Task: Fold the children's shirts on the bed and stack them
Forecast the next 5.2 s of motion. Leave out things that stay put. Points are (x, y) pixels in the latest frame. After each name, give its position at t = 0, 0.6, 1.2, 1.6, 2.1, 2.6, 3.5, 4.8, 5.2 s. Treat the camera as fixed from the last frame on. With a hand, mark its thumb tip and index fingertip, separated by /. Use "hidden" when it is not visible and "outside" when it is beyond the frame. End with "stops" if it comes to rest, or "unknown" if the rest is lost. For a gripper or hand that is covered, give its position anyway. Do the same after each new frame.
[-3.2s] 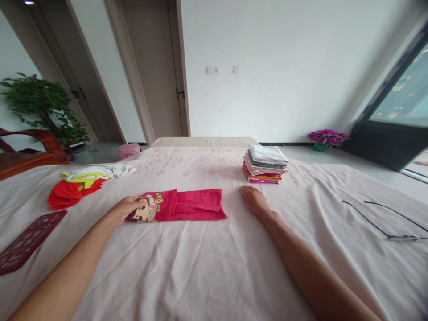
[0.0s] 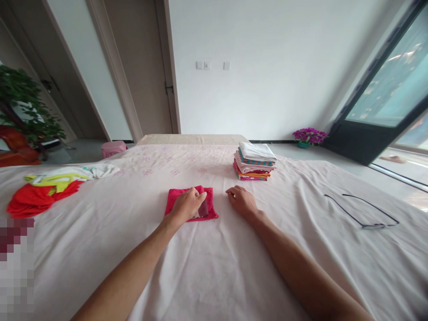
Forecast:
left hand: (205, 194)/(200, 199) (208, 198)/(201, 199) (186, 190)/(187, 193) (184, 191)/(186, 192) (182, 191)/(184, 192) (182, 192)/(183, 193) (197, 198)/(196, 195) (198, 197)/(201, 188) (196, 194)/(199, 184)
right hand: (231, 195)/(227, 194) (214, 199)/(217, 204) (210, 199)/(213, 202) (209, 198)/(210, 200) (201, 199)/(202, 198) (196, 199)/(196, 194) (202, 203)/(195, 194) (206, 196)/(205, 193) (202, 196)/(199, 195)

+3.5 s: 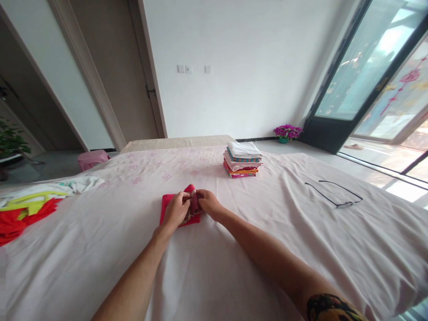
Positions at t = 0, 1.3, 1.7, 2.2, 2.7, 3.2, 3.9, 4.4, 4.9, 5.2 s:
left hand: (192, 200)/(191, 197) (193, 199)/(196, 190) (191, 196)/(193, 186) (199, 206)/(197, 190) (199, 212)/(199, 196) (190, 208)/(194, 198) (179, 210)/(178, 198) (182, 219)/(190, 214) (181, 214)/(184, 213) (185, 220)/(188, 219)
right hand: (198, 205)/(189, 197) (201, 197)/(199, 195) (197, 198)/(193, 197) (198, 200)/(196, 203) (205, 197)/(198, 185) (197, 196)/(192, 189) (188, 207)/(185, 194) (199, 215)/(186, 202) (190, 221)/(183, 207) (192, 221)/(185, 208)

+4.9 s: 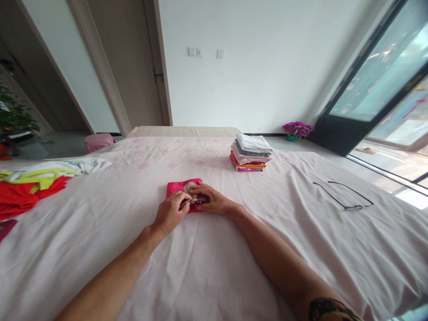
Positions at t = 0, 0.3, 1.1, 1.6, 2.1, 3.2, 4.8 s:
pink cartoon-print shirt: (185, 195) (185, 195) (187, 196) (188, 196) (185, 196) (253, 136) (251, 143)
left hand: (187, 202)/(190, 201) (190, 208)/(194, 207) (186, 202)/(186, 193) (186, 204)/(182, 186) (164, 193)/(161, 181) (165, 195)/(166, 186) (167, 194)/(171, 187)
right hand: (196, 209)/(189, 195) (197, 210)/(191, 197) (197, 197)/(194, 185) (194, 189)/(202, 193) (191, 191)/(196, 192) (258, 127)/(261, 130) (244, 143)/(240, 139)

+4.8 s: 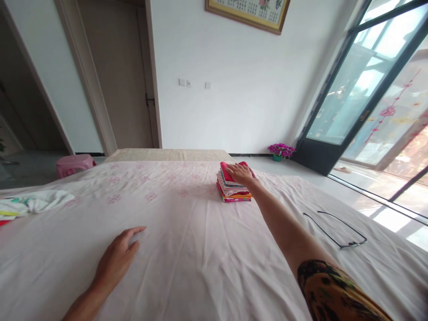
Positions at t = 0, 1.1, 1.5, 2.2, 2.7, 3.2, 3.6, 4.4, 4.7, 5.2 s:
red shirt: outside outside outside outside outside outside (25, 255) (45, 260) (50, 258) (54, 253)
white shirt with yellow-green trim: (8, 210) (8, 210) outside (118, 221) (100, 238) (81, 254) (80, 276) (37, 301) (34, 305) (27, 305)
white Daisy Duck top with coral trim: (45, 201) (45, 201) (45, 201) outside outside outside (98, 212) (109, 211) stops
left hand: (135, 240)/(143, 228) outside outside (97, 226)/(97, 212) unknown
right hand: (229, 172)/(225, 167) (192, 227)/(190, 217) (192, 227)/(190, 216) (193, 227)/(191, 216) (195, 228)/(191, 217) (195, 227)/(191, 218) (195, 228)/(191, 218) (197, 232)/(192, 222) stops

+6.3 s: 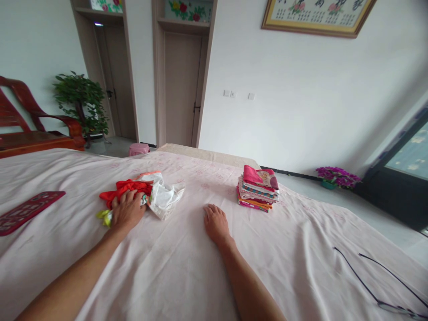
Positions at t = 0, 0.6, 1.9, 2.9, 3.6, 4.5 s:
red shirt: (126, 191) (117, 185) (107, 180) (116, 168) stops
white shirt with yellow-green trim: (110, 216) (107, 212) (70, 198) (83, 198) stops
white Daisy Duck top with coral trim: (154, 181) (154, 181) (199, 206) (193, 200) (181, 184) (185, 189)
left hand: (144, 202)/(143, 195) (146, 204)/(146, 197) (107, 186)/(112, 183) unknown
right hand: (207, 216)/(204, 208) (207, 216)/(203, 208) (218, 197)/(220, 203) (229, 207)/(225, 202) (231, 168)/(232, 175) (240, 153)/(241, 161)

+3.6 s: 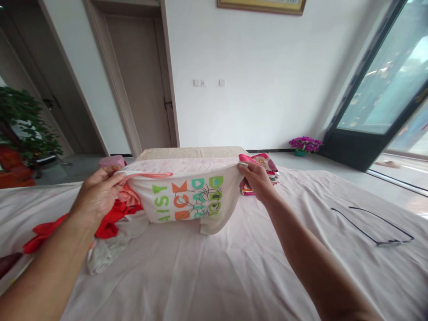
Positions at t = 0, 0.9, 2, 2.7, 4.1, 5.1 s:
white Daisy Duck top with coral trim: (184, 196) (191, 200) (200, 216) (198, 216) (200, 214) (200, 214)
left hand: (125, 174)/(117, 168) (132, 152)/(121, 149) (148, 243)/(149, 243) (181, 193)/(177, 187) (181, 227)/(179, 211) (180, 229)/(180, 215)
right hand: (239, 164)/(239, 171) (243, 145)/(244, 153) (260, 228)/(250, 226) (210, 192)/(212, 185) (232, 213)/(237, 202) (235, 214)/(235, 204)

